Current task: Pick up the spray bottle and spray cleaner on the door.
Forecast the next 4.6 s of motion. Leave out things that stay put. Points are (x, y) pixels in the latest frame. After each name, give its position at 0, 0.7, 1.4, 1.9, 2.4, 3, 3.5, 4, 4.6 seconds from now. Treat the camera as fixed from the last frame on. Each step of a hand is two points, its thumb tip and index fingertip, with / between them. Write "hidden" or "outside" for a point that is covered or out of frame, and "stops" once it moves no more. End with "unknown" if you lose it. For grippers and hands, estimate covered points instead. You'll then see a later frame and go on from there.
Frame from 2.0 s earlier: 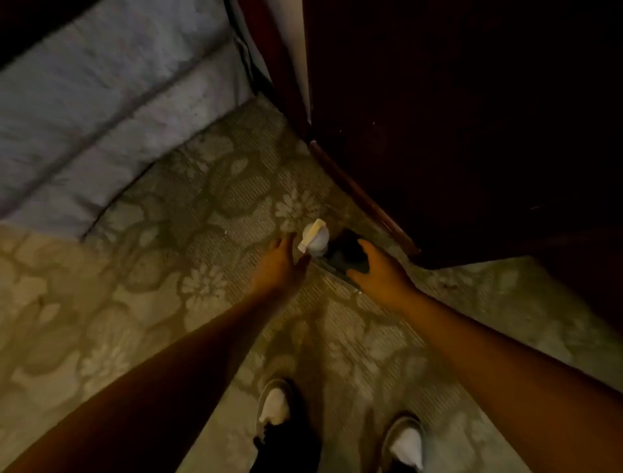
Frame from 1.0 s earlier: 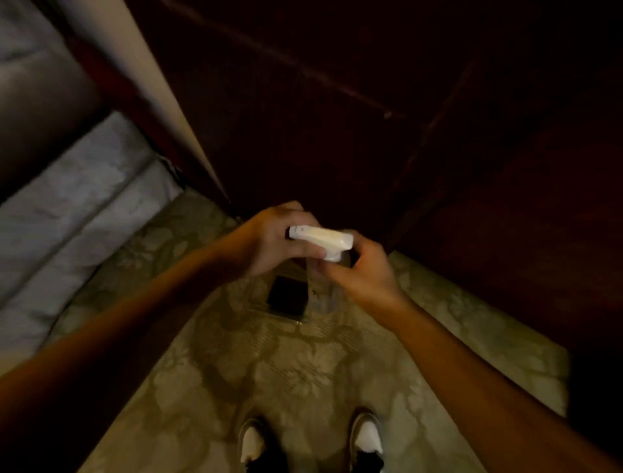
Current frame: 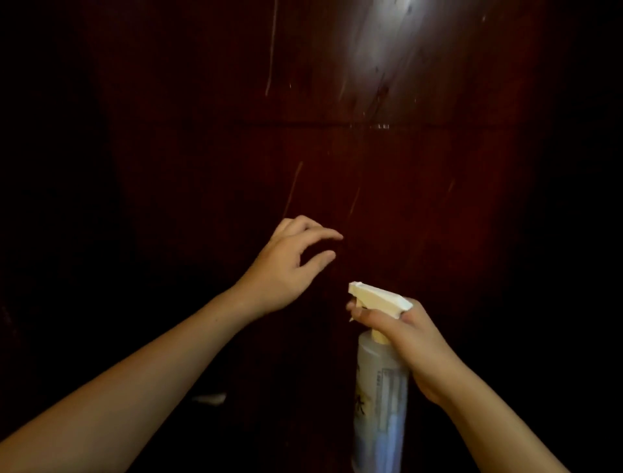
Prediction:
white translucent spray bottle: (381, 385) (334, 92) (422, 40) (473, 66) (532, 80) (455, 174) (330, 260) (425, 275) (463, 306)
left hand: (331, 252)/(342, 234) (236, 99)/(224, 62) (288, 65)/(277, 32) (336, 59)/(331, 28) (392, 65)/(386, 31) (301, 155)/(293, 133) (250, 224)/(235, 202) (339, 237)/(329, 211) (343, 248)/(334, 227)
right hand: (355, 310)/(347, 304) outside/(300, 21) outside outside outside (425, 115)/(421, 128) (301, 214)/(308, 230) (415, 216)/(412, 233) (433, 256)/(433, 267)

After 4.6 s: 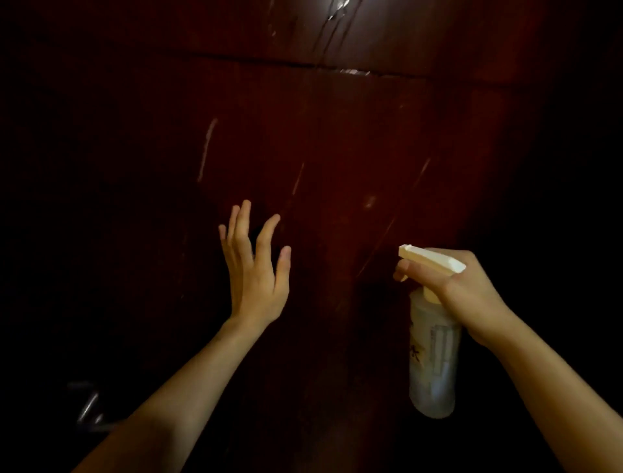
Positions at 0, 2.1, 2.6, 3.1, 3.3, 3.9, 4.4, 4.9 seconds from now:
white translucent spray bottle: (434, 336) hidden hidden outside outside outside outside outside
left hand: (283, 243)/(272, 213) (240, 460)/(227, 436) (289, 452)/(281, 426) (266, 464)/(257, 440) outside/(216, 466) outside outside outside

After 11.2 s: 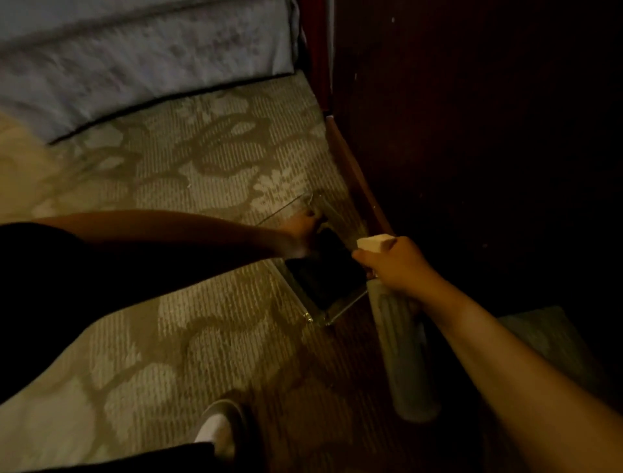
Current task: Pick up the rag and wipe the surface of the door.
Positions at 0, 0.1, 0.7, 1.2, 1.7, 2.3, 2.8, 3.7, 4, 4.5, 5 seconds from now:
white translucent spray bottle: (398, 330) (393, 322) (410, 359) (402, 353) (377, 246) (289, 180) (289, 193) (286, 191) (286, 191) (286, 191) hidden
dark gray rag: (327, 270) (327, 270) (327, 270) (327, 270) (327, 270) (327, 270) (327, 270) (322, 270) (327, 273) (338, 233) hidden
right hand: (353, 250)/(367, 243) (355, 247)/(364, 244) (352, 280)/(362, 275) (347, 279)/(359, 279) (328, 170)/(344, 155) (254, 144)/(263, 140) (260, 172)/(268, 165) (335, 265)/(348, 255) (337, 257)/(344, 250) (350, 219)/(342, 208) unknown

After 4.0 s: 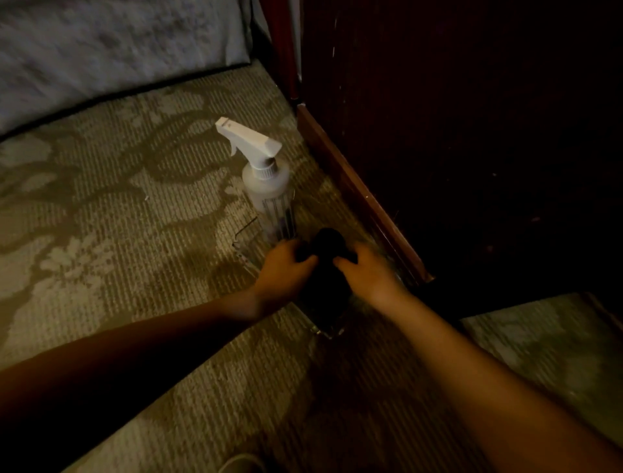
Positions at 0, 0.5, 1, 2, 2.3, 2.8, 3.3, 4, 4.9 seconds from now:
dark gray rag: (325, 276) (344, 229) hidden hidden hidden hidden hidden hidden hidden
left hand: (318, 254)/(311, 254) (304, 200)/(321, 189) unknown
right hand: (337, 257)/(341, 247) (362, 210)/(345, 199) unknown

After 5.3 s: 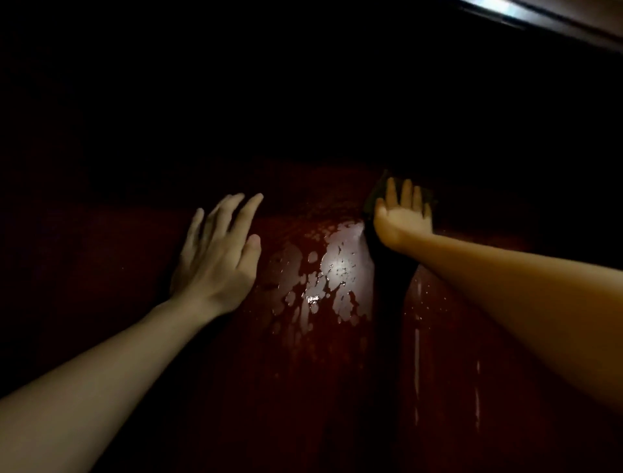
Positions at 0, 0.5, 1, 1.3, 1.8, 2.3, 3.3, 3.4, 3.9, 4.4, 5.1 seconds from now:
dark gray rag: (399, 210) (389, 273) (404, 384) (428, 311) (537, 318) (561, 308) (523, 332) (458, 331) (536, 310) (434, 269) (432, 235)
left hand: (252, 234)/(255, 191) (275, 260)/(280, 222) (351, 317)/(344, 278) (357, 309)/(345, 277) (423, 313)/(400, 285) (429, 300)/(404, 277) (392, 287)/(370, 264) (390, 283)/(372, 261) (376, 279)/(360, 260) (357, 259)/(341, 243) (418, 242)/(397, 225)
right hand: (379, 200)/(392, 178) (374, 281)/(374, 244) (404, 404)/(382, 351) (406, 324)/(408, 280) (522, 319)/(527, 290) (554, 306)/(552, 283) (509, 343)/(501, 301) (446, 346)/(434, 299) (519, 314)/(527, 286) (428, 283)/(419, 246) (427, 242)/(416, 213)

